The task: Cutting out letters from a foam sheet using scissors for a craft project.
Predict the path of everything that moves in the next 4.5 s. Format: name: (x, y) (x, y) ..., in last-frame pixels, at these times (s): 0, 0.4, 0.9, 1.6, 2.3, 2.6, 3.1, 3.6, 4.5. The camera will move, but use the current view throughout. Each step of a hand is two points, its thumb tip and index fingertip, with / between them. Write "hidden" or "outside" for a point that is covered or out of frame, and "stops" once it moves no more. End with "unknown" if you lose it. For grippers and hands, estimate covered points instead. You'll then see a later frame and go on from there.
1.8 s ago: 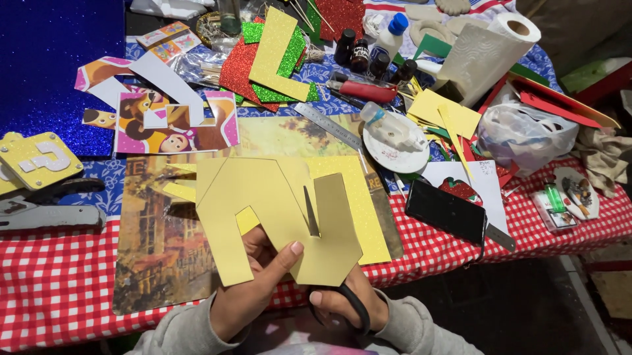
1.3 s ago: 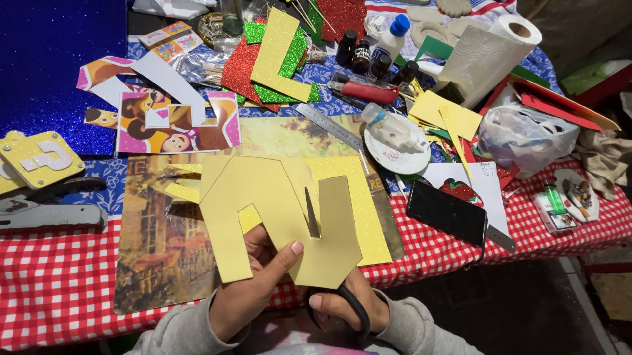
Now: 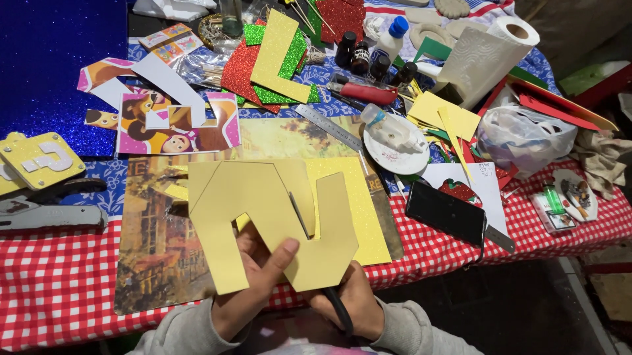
black-handled scissors: (320, 264) (317, 268) (317, 270) (317, 258) (319, 259) (310, 263) (386, 277) (340, 265) (319, 256)
yellow foam letter S: (272, 215) (269, 225) (272, 227) (284, 241) (289, 243) (281, 256) (239, 245) (249, 242) (251, 246)
left hand: (296, 245)/(296, 219) (275, 224)/(285, 209) (278, 226)/(290, 212) (291, 236)/(309, 225) (296, 239)/(313, 231) (277, 224)/(290, 219) (247, 222)/(269, 204) (270, 240)/(285, 227) (274, 243)/(289, 232)
right hand: (311, 294)/(304, 277) (307, 302)/(302, 278) (306, 302)/(306, 267) (301, 293)/(297, 263) (322, 271)/(306, 262) (304, 289)/(301, 276) (397, 319)/(391, 317) (342, 302)/(338, 297) (314, 285)/(311, 276)

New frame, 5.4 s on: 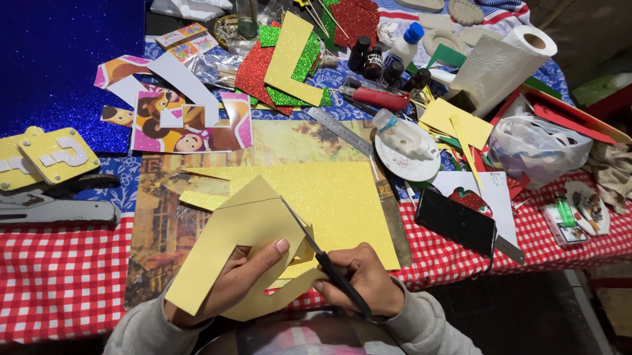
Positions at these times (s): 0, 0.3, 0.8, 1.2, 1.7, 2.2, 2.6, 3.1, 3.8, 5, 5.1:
black-handled scissors: (325, 260) (345, 251) (343, 251) (341, 250) (334, 249) (333, 249) (331, 248) (331, 247) (330, 246) (353, 209) (355, 203)
yellow foam letter S: (262, 247) (257, 249) (237, 254) (239, 259) (254, 261) (254, 261) (252, 262) (248, 264) (253, 270) (230, 227) (203, 186)
left hand: (283, 245)/(295, 242) (280, 245)/(292, 238) (271, 241)/(277, 223) (274, 239)/(274, 230) (282, 243)/(287, 234) (281, 243)/(289, 233) (281, 242)/(288, 233) (282, 245)/(289, 234) (288, 251)/(295, 242) (267, 213)/(267, 205) (244, 176)/(246, 160)
right hand: (319, 287)/(316, 282) (337, 277)/(331, 277) (338, 286)/(335, 269) (336, 283)/(334, 270) (328, 278)/(328, 267) (327, 278)/(326, 267) (326, 277)/(325, 267) (326, 275)/(332, 268) (324, 272)/(331, 266) (339, 231)/(342, 229) (344, 224)/(350, 221)

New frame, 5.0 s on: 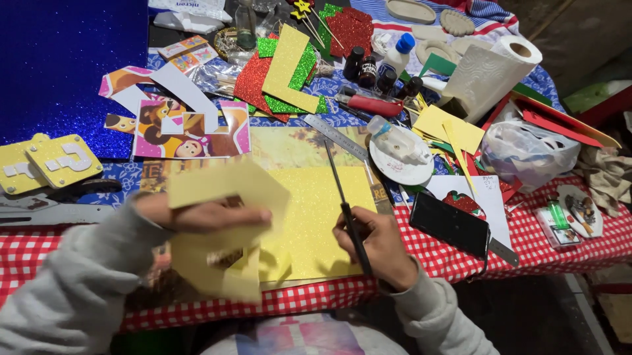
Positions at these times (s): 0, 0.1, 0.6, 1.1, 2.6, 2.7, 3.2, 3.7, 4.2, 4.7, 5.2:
black-handled scissors: (348, 213) (350, 208) (324, 232) (350, 204) (354, 192) (415, 172) (436, 162) (429, 199) (426, 177) (335, 164) (337, 156)
yellow foam letter S: (225, 229) (200, 190) (188, 116) (221, 144) (200, 125) stops
yellow glitter foam sheet with traced letters: (304, 225) (304, 225) (304, 225) (304, 225) (304, 225) (304, 225) (291, 219) (290, 181) (213, 46) (144, 103) (192, 153)
thin yellow foam scrap: hidden (288, 279) (288, 279) (288, 279) (319, 208) (377, 178) hidden hidden hidden hidden hidden
left hand: (264, 217)/(263, 210) (241, 182)/(243, 166) (207, 101)/(214, 75) (209, 143)/(226, 89) (290, 242)/(284, 231) (285, 253)/(278, 235) (273, 226)/(269, 184) (280, 158)/(283, 142) (181, 78)/(161, 39) (213, 196)/(211, 178) (226, 224)/(230, 204)
right hand: (334, 235)/(337, 233) (339, 229)/(345, 225) (313, 261)/(321, 234) (337, 223)/(348, 196) (357, 188)/(351, 179) (411, 165)/(405, 154) (424, 169)/(433, 153) (403, 200)/(412, 185) (395, 188)/(402, 171) (301, 197)/(312, 164) (321, 180)/(331, 148)

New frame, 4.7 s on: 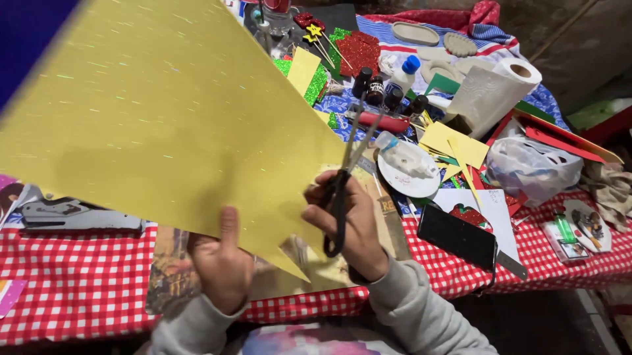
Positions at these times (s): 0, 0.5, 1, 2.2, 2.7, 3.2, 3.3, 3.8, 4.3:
black-handled scissors: (343, 180) (345, 173) (386, 162) (421, 125) (316, 268) (323, 255) stops
yellow glitter foam sheet with traced letters: (178, 128) (215, 172) (208, 254) (244, 151) (224, 138) (239, 158) stops
left hand: (229, 211)/(227, 194) (240, 238)/(244, 218) (173, 214)/(192, 219) (234, 215)/(239, 195) (255, 212)/(292, 190) (276, 233)/(301, 222) (277, 231)/(306, 216) (279, 235)/(307, 220) (281, 236)/(309, 217)
right hand: (311, 211)/(321, 180) (330, 196)/(339, 165) (352, 181)/(361, 173) (375, 149)/(397, 122) (319, 308)/(294, 276) (327, 290)/(294, 271) (329, 290)/(294, 272) (326, 294)/(295, 273) (319, 291)/(294, 273)

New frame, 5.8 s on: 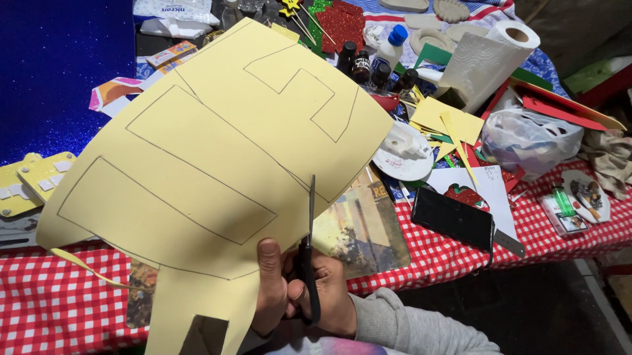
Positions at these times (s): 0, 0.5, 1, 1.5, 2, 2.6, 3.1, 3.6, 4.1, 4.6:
black-handled scissors: (307, 251) (308, 264) (315, 255) (314, 255) (313, 254) (316, 255) (317, 254) (321, 251) (326, 249) (328, 247)
yellow glitter foam sheet with traced letters: hidden (205, 175) (238, 172) (236, 173) (234, 170) (244, 171) (252, 175) (261, 177) (273, 184) (276, 191)
right hand: (296, 288)/(279, 276) (315, 305)/(292, 288) (327, 294)/(296, 275) (318, 294)/(300, 271) (308, 296)/(300, 276) (300, 293)/(301, 280) (299, 278)/(300, 282) (302, 274)/(304, 276) (304, 270)/(304, 266) (309, 270)/(304, 262)

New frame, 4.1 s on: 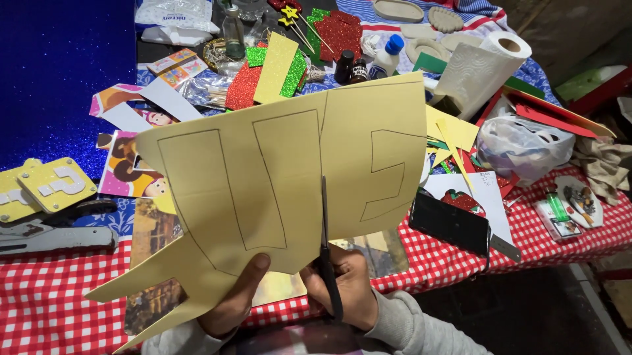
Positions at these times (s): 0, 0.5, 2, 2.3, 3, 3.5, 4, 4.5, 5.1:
black-handled scissors: (326, 250) (328, 249) (337, 237) (338, 232) (341, 227) (341, 224) (352, 241) (347, 219) (350, 218)
yellow glitter foam sheet with traced letters: (275, 185) (278, 192) (277, 210) (277, 214) (279, 217) (278, 219) (240, 214) (236, 207) (217, 197)
left hand: (263, 252)/(269, 237) (264, 258)/(270, 242) (269, 309)/(276, 289) (270, 280)/(278, 263) (273, 287)/(278, 270) (269, 288)/(274, 269) (216, 260)/(208, 238) (192, 266)/(195, 250) (164, 256)/(169, 234)
right hand: (305, 271)/(304, 267) (309, 271)/(304, 263) (306, 256)/(304, 245) (305, 253)/(304, 238) (307, 248)/(303, 229) (312, 242)/(305, 229) (339, 272)/(339, 271) (341, 253)/(331, 247) (348, 249)/(351, 246)

